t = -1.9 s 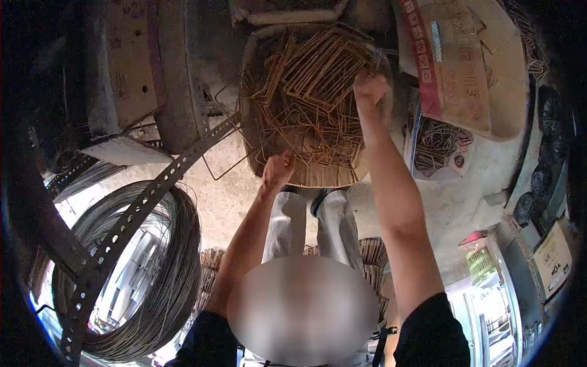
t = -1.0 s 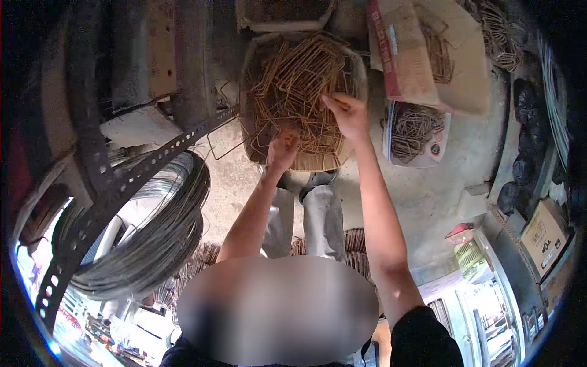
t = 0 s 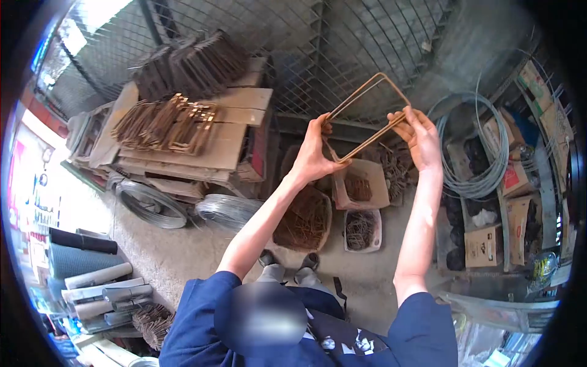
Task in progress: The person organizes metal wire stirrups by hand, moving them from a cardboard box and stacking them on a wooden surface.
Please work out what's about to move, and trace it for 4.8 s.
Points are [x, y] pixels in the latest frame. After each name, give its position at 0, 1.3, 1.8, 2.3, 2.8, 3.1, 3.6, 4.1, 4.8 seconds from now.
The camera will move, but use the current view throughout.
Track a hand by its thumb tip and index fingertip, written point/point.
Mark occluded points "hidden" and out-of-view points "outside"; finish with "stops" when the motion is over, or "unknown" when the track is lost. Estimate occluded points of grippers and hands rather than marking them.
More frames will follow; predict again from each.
rusty rectangular wire stirrups: [365, 117] [199, 126] stops
rusty rectangular wire stirrups: hidden hidden hidden hidden hidden hidden hidden [316, 198] [321, 185]
left hand: [349, 161]/[329, 115] [186, 154]/[170, 132] [203, 129]/[197, 110] [317, 170]/[317, 160] [321, 226]/[315, 227] [298, 244]/[296, 246] [304, 219]/[303, 219] [301, 225]/[300, 226] [305, 217]/[303, 219]
right hand: [411, 112]/[403, 111] [209, 105]/[219, 102] [240, 106]/[248, 107] [345, 165]/[348, 169] [346, 225]/[344, 229] [326, 237]/[325, 240] [323, 207]/[324, 204] [320, 200]/[323, 197] [335, 188]/[333, 182]

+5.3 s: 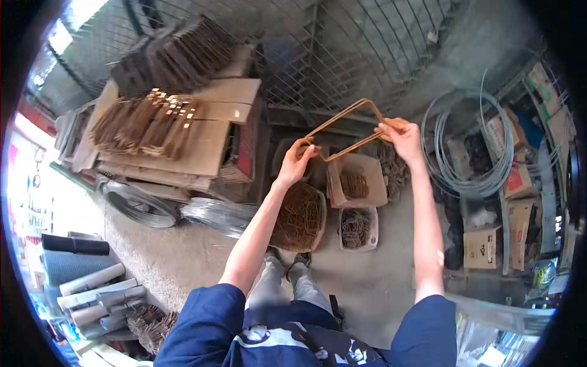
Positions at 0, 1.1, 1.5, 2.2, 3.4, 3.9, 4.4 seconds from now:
rusty rectangular wire stirrups: [347, 130] [177, 109] [178, 121] [175, 127] stops
left hand: [312, 148]/[313, 141] [134, 136]/[137, 147] [141, 140]/[135, 140] [265, 154]/[260, 147] [285, 253]/[282, 255] [290, 232]/[288, 233] [281, 245]/[279, 247]
right hand: [383, 125]/[381, 121] [188, 83]/[192, 79] [186, 102]/[194, 93] [325, 156]/[329, 156] [309, 245]/[310, 249] [281, 207]/[283, 207] [281, 207]/[281, 207]

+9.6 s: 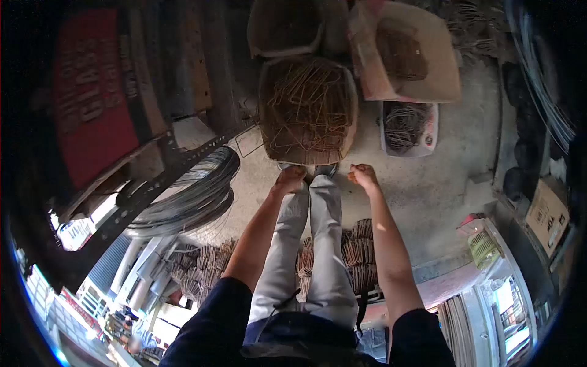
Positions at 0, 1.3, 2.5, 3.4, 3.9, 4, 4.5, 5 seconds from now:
left hand: [306, 171]/[301, 178] [296, 126]/[297, 122] unknown
right hand: [350, 166]/[350, 172] [323, 104]/[328, 94] unknown

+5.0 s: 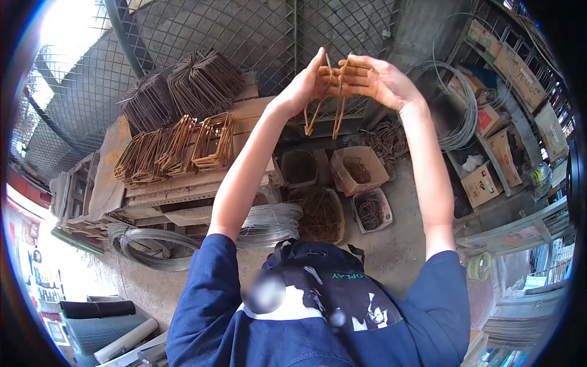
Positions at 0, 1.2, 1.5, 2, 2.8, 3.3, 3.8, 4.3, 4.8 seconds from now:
rusty rectangular wire stirrups: [327, 99] [327, 109] [316, 154] [254, 112] [186, 138] [207, 140] [216, 138] [214, 132] [218, 139]
left hand: [321, 50]/[346, 74] [323, 55]/[321, 84] [261, 86]/[257, 98] [200, 112]/[204, 118] [154, 129]/[159, 130] [184, 142]/[176, 135] [207, 158]/[203, 153] [206, 156]/[199, 150] [227, 148]/[219, 139]
right hand: [359, 55]/[344, 62] [344, 117]/[338, 118] [306, 137]/[304, 144] [236, 88]/[235, 94] [169, 117]/[174, 121] [194, 125]/[207, 114] [213, 133]/[221, 122] [211, 124]/[218, 118] [255, 117]/[267, 125]

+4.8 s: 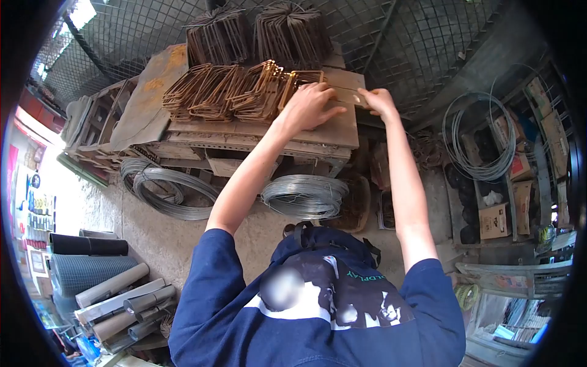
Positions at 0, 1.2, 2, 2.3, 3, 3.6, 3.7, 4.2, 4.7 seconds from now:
rusty rectangular wire stirrups: hidden hidden [358, 197] [357, 201] [361, 196] [383, 189] [392, 185] [418, 179] [415, 177]
left hand: [344, 112]/[332, 99] [370, 231]/[365, 235] [346, 224]/[342, 225] [342, 228]/[339, 230] [347, 223]/[343, 225] [375, 184]/[387, 190] [385, 179]/[395, 186] [416, 167]/[419, 172] [411, 168]/[414, 174]
right hand: [358, 91]/[365, 102] [388, 227]/[387, 231] [358, 207]/[359, 201] [361, 212]/[359, 209] [364, 207]/[363, 206] [389, 201]/[387, 201] [397, 199]/[396, 198] [424, 195]/[423, 192] [434, 177]/[428, 177]

